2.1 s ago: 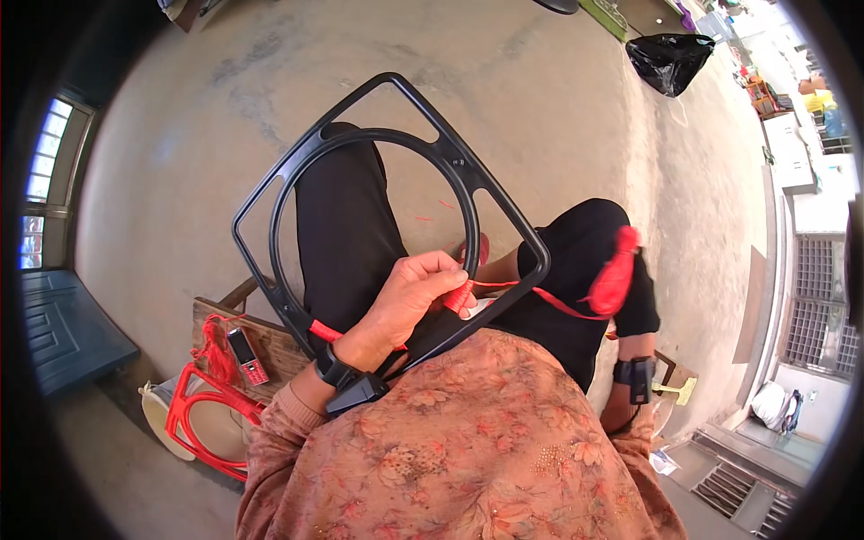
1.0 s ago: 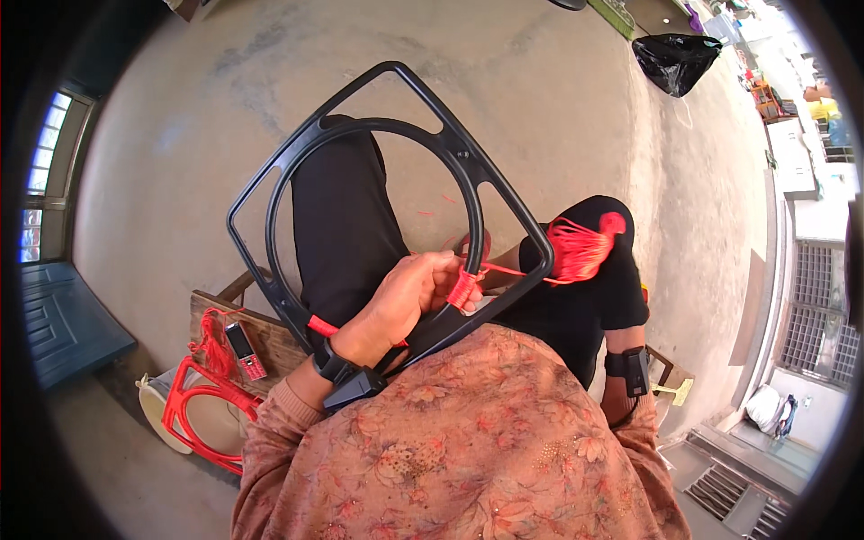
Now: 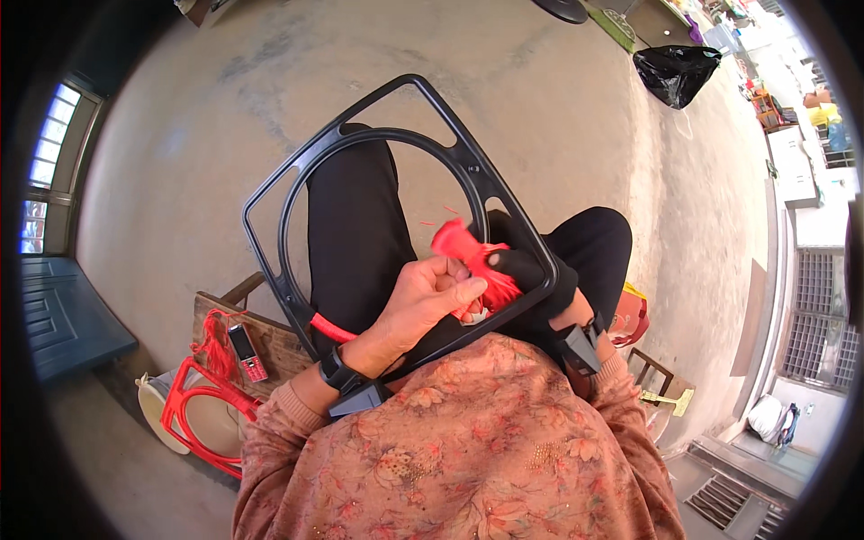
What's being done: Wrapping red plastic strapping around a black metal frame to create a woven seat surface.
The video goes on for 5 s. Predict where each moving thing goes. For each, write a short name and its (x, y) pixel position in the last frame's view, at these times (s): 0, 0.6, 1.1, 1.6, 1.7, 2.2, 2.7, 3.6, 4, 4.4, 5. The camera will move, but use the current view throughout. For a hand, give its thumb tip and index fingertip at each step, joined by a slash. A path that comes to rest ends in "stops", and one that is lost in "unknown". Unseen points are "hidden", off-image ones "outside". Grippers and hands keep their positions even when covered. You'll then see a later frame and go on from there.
bundle of red plastic strapping: (475, 262) (599, 257) (636, 288) (472, 262) (483, 265) (617, 271) (560, 296) (602, 272) (557, 296) (460, 263) (555, 229)
left hand: (474, 277)/(473, 288) (453, 267)/(476, 290) (466, 268)/(470, 283) (464, 269)/(472, 285) (456, 259)/(472, 279) (449, 265)/(476, 288) (469, 271)/(470, 283) (458, 263)/(478, 284) (458, 280)/(457, 290) (449, 274)/(445, 281) (450, 266)/(473, 288)
right hand: (513, 242)/(495, 226) (620, 232)/(608, 231) (653, 274)/(640, 261) (506, 300)/(489, 268) (491, 277)/(473, 246) (630, 252)/(621, 239) (585, 272)/(569, 264) (618, 248)/(609, 231) (585, 278)/(571, 271) (496, 245)/(477, 247) (567, 222)/(543, 228)

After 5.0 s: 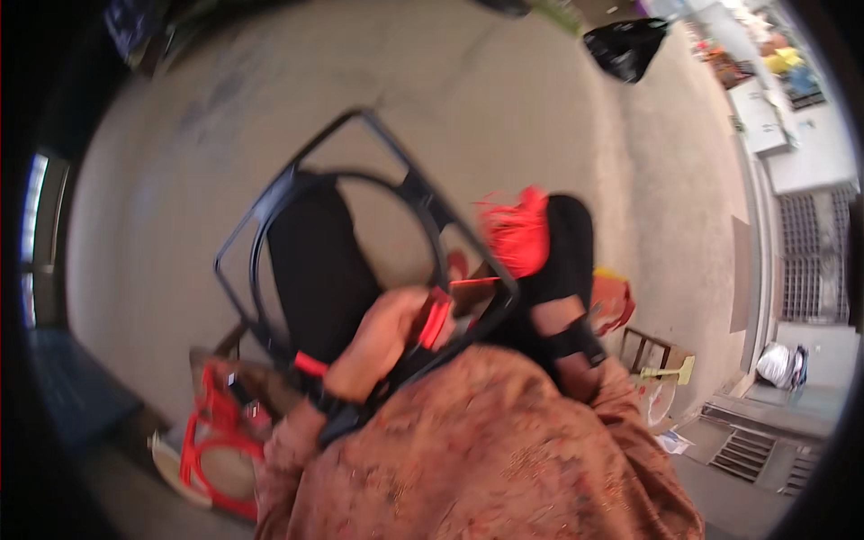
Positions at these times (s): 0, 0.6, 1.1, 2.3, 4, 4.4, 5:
bundle of red plastic strapping: (520, 235) (561, 309) (546, 288) (456, 226) (449, 237) (649, 262) (455, 282)
left hand: (420, 292)/(447, 309) (436, 299)/(445, 312) (435, 302)/(438, 316) (412, 286)/(445, 304) (404, 276)/(443, 299) (418, 286)/(444, 304) (438, 299)/(440, 304)
right hand: (531, 226)/(508, 236) (566, 267)/(546, 280) (591, 271)/(572, 273) (518, 220)/(485, 227) (487, 238)/(474, 217) (637, 260)/(629, 245) (486, 303)/(472, 265)

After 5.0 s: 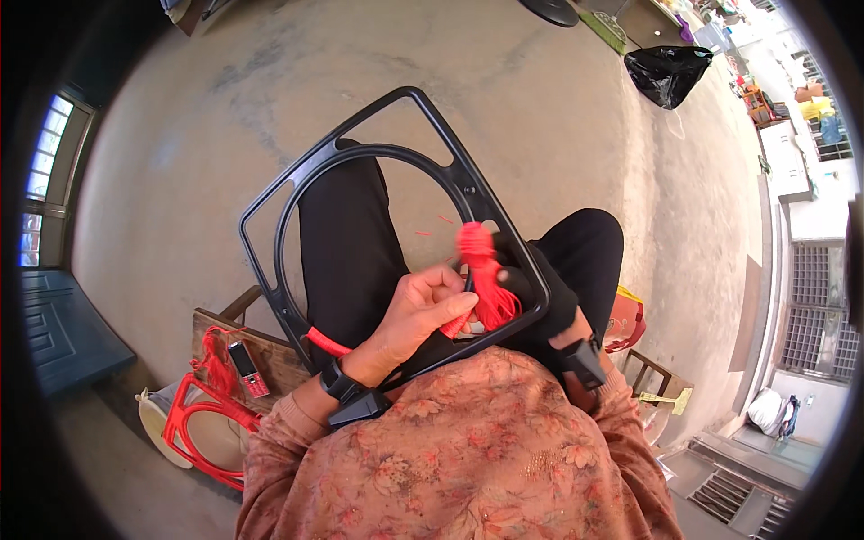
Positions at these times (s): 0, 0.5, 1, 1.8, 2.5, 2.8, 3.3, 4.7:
bundle of red plastic strapping: (486, 277) (537, 226) (630, 301) (465, 288) (598, 293) (495, 279) (482, 226) (473, 222)
left hand: (467, 291)/(468, 296) (445, 274)/(475, 296) (462, 277)/(467, 290) (440, 269)/(469, 294) (457, 287)/(463, 296) (461, 291)/(462, 298) (434, 265)/(468, 292) (445, 271)/(470, 290)
right hand: (514, 302)/(505, 263) (569, 222)/(550, 212) (644, 277)/(624, 270) (483, 260)/(467, 236) (618, 298)/(607, 268) (501, 294)/(489, 260) (526, 224)/(503, 206) (509, 226)/(498, 213)

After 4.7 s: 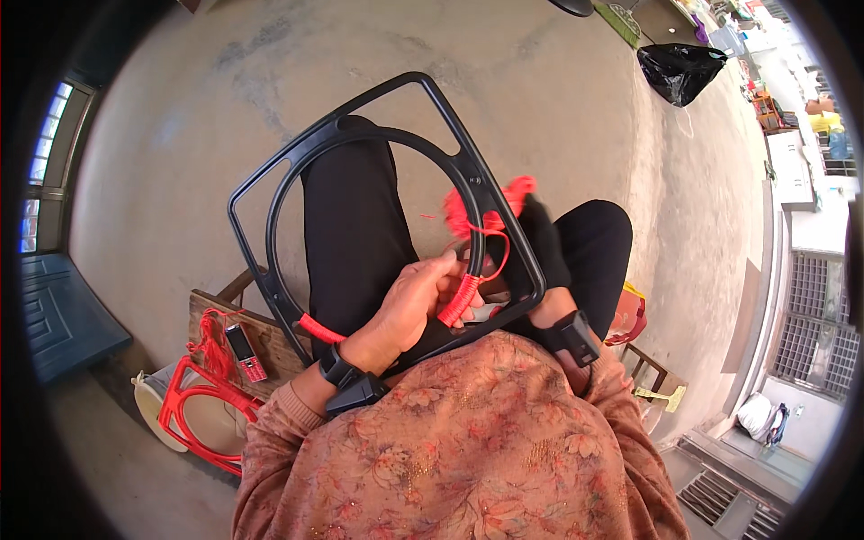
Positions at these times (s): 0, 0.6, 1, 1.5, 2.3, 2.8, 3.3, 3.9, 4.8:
bundle of red plastic strapping: (483, 209) (573, 304) (577, 298) (532, 288) (475, 278) (647, 281) (552, 281) (472, 273) (552, 276)
left hand: (453, 258)/(478, 279) (470, 266)/(476, 280) (466, 271)/(468, 287) (468, 272)/(470, 287) (440, 248)/(469, 261) (446, 252)/(478, 277) (463, 264)/(464, 276) (441, 248)/(470, 263) (464, 263)/(464, 275)
right hand: (520, 215)/(509, 201) (600, 270)/(574, 269) (609, 273)/(590, 267) (560, 287)/(556, 266) (497, 232)/(476, 226) (662, 247)/(644, 242) (596, 264)/(582, 254) (488, 231)/(473, 227) (582, 284)/(577, 260)

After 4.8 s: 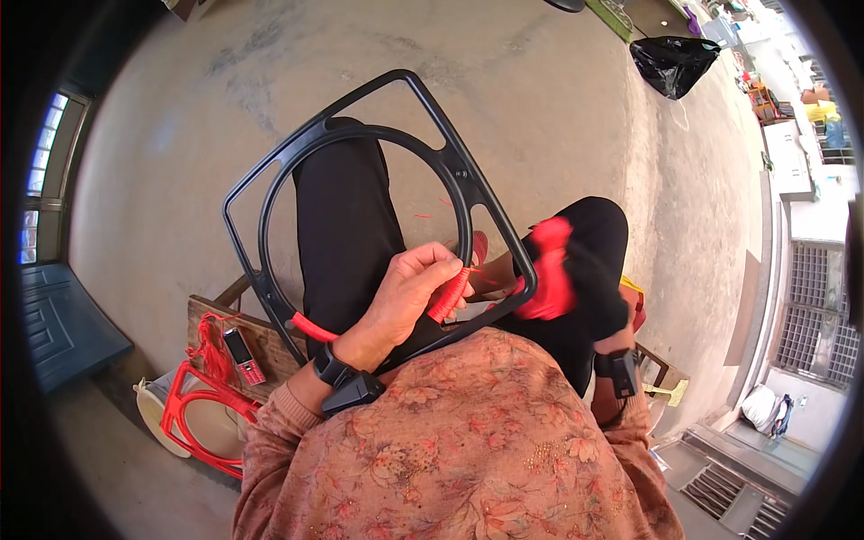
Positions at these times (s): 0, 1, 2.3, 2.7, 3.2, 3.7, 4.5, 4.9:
bundle of red plastic strapping: (547, 271) (606, 255) (468, 266) (439, 264) (576, 232) (625, 278) (470, 282) (451, 272)
left hand: (455, 261)/(456, 272) (435, 248)/(466, 272) (448, 256)/(462, 268) (434, 254)/(463, 264) (443, 253)/(474, 274) (449, 266)/(451, 275) (442, 272)/(441, 279) (434, 256)/(456, 264)
right hand: (578, 279)/(571, 255) (628, 246)/(619, 231) (494, 283)/(483, 249) (511, 245)/(494, 222) (601, 209)/(583, 199) (637, 278)/(630, 260) (516, 257)/(500, 238) (495, 242)/(483, 226)

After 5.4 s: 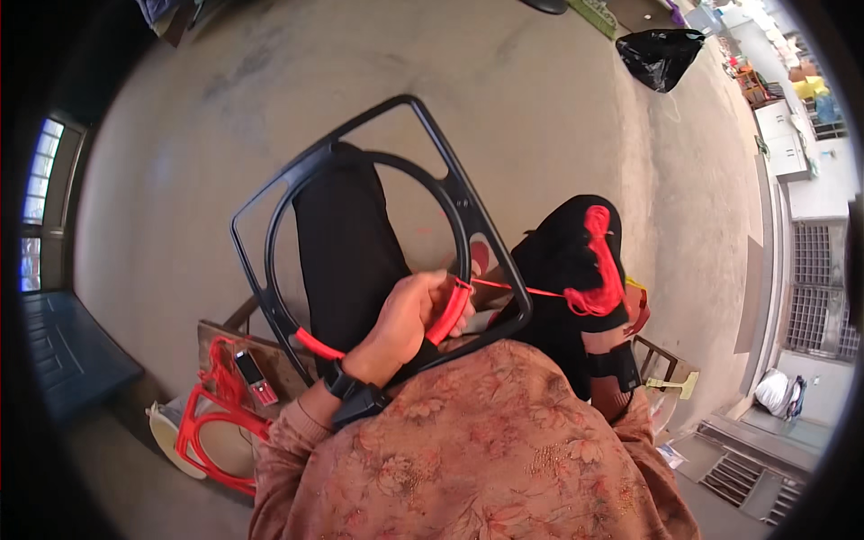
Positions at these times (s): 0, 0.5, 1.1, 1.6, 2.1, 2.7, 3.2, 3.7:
bundle of red plastic strapping: (599, 269) (513, 306) (452, 284) (587, 278) (579, 286) (455, 276) (459, 227) (572, 294)
left hand: (437, 270)/(465, 295) (458, 278)/(460, 288) (433, 265)/(463, 278) (453, 275)/(474, 285) (453, 276)/(458, 292) (459, 277)/(466, 281) (434, 262)/(467, 277) (456, 273)/(461, 281)
right hand: (585, 279)/(580, 261) (530, 309)/(517, 283) (487, 249)/(470, 243) (598, 261)/(587, 248) (586, 260)/(567, 247) (487, 270)/(461, 246) (508, 212)/(479, 203) (590, 252)/(569, 253)

